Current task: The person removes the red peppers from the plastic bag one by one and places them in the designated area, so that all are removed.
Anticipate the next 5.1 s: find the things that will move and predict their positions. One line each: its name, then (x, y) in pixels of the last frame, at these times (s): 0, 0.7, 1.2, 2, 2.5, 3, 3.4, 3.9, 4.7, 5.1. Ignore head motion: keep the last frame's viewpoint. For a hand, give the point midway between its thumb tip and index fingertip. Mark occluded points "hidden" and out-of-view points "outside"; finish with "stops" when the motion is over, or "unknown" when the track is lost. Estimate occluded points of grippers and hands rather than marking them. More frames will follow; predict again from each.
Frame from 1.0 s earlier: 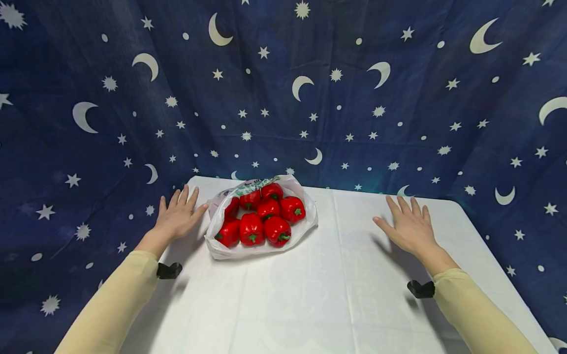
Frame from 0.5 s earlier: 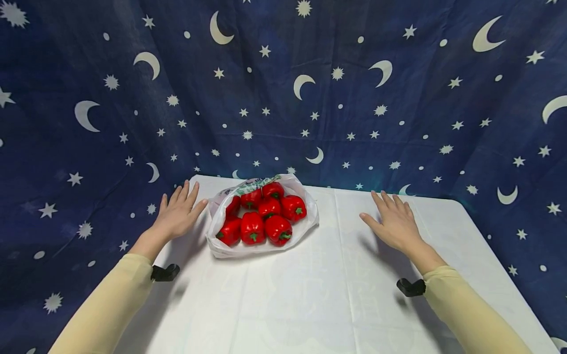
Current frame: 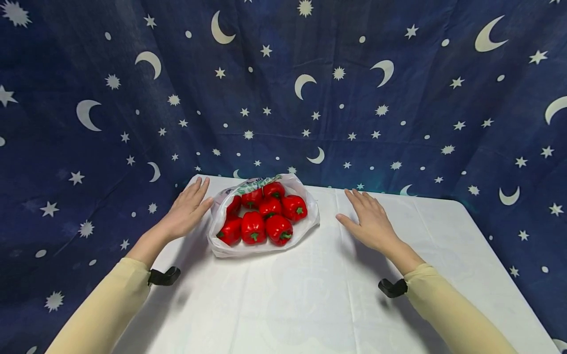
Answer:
red bell pepper: (279, 230) (279, 230) (279, 230) (278, 230) (279, 231) (279, 231) (279, 231) (284, 231) (333, 208) (344, 204)
left hand: (210, 189) (230, 205) stops

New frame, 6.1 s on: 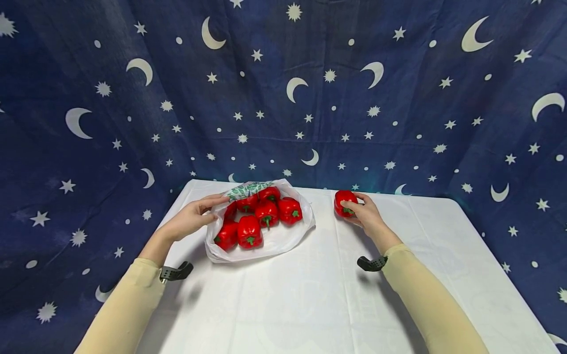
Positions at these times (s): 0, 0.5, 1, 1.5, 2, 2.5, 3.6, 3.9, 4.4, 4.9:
right hand: (351, 199) (351, 200) (349, 200) (350, 200) (355, 199) (358, 191) (289, 214) (275, 220) (263, 225) (256, 227)

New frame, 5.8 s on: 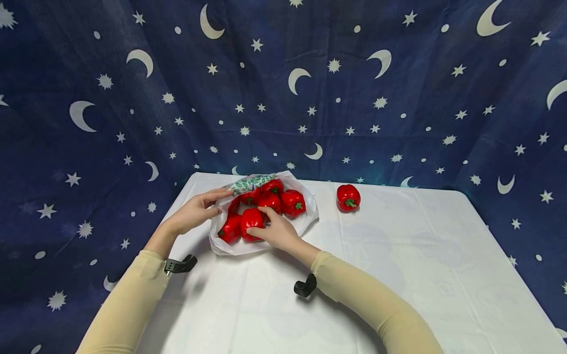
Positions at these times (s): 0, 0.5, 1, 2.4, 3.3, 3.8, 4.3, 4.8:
red bell pepper: (252, 225) (254, 226) (256, 228) (268, 221) (317, 206) (341, 198) (369, 192) (381, 194)
right hand: (254, 219) (253, 219) (252, 223) (266, 219) (316, 203) (345, 194) (374, 186) (386, 188)

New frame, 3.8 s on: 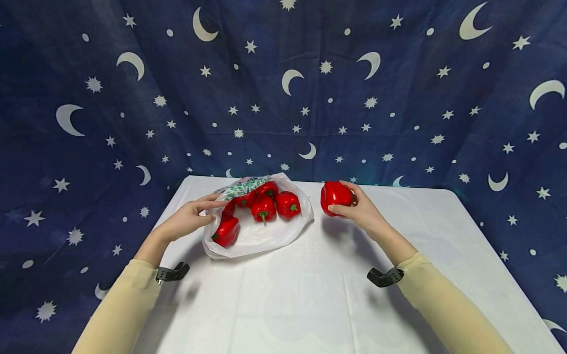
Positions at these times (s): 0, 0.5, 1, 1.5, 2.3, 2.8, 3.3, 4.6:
red bell pepper: (336, 199) (363, 192) (374, 194) (374, 198) stops
right hand: (339, 195) (367, 186) (379, 187) (379, 191) (376, 193) (376, 194) (377, 195) (375, 173)

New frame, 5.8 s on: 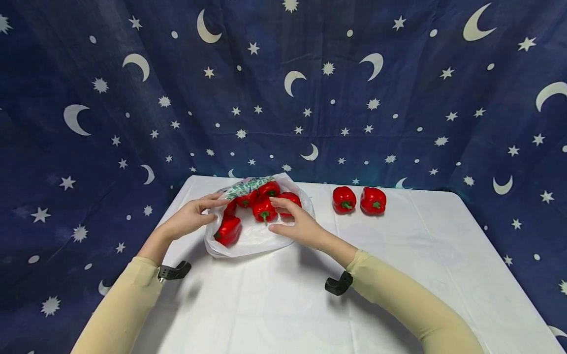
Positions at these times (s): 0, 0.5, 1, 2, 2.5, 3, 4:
right hand: (271, 214) (247, 221) (232, 225) (230, 226) (235, 227) (230, 230) (231, 233)

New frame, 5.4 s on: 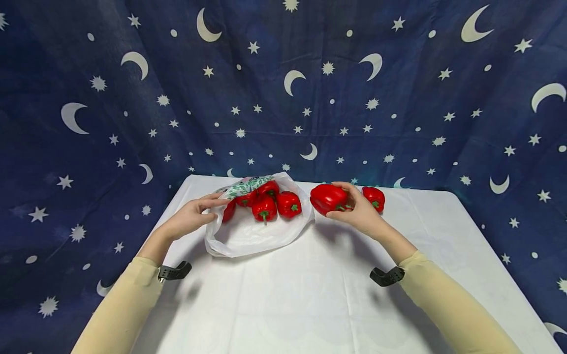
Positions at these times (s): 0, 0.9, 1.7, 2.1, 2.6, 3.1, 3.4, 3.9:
red bell pepper: (329, 200) (392, 186) (408, 194) (407, 198) (404, 201) stops
right hand: (332, 199) (399, 184) (414, 190) (413, 195) (412, 198) (410, 199) stops

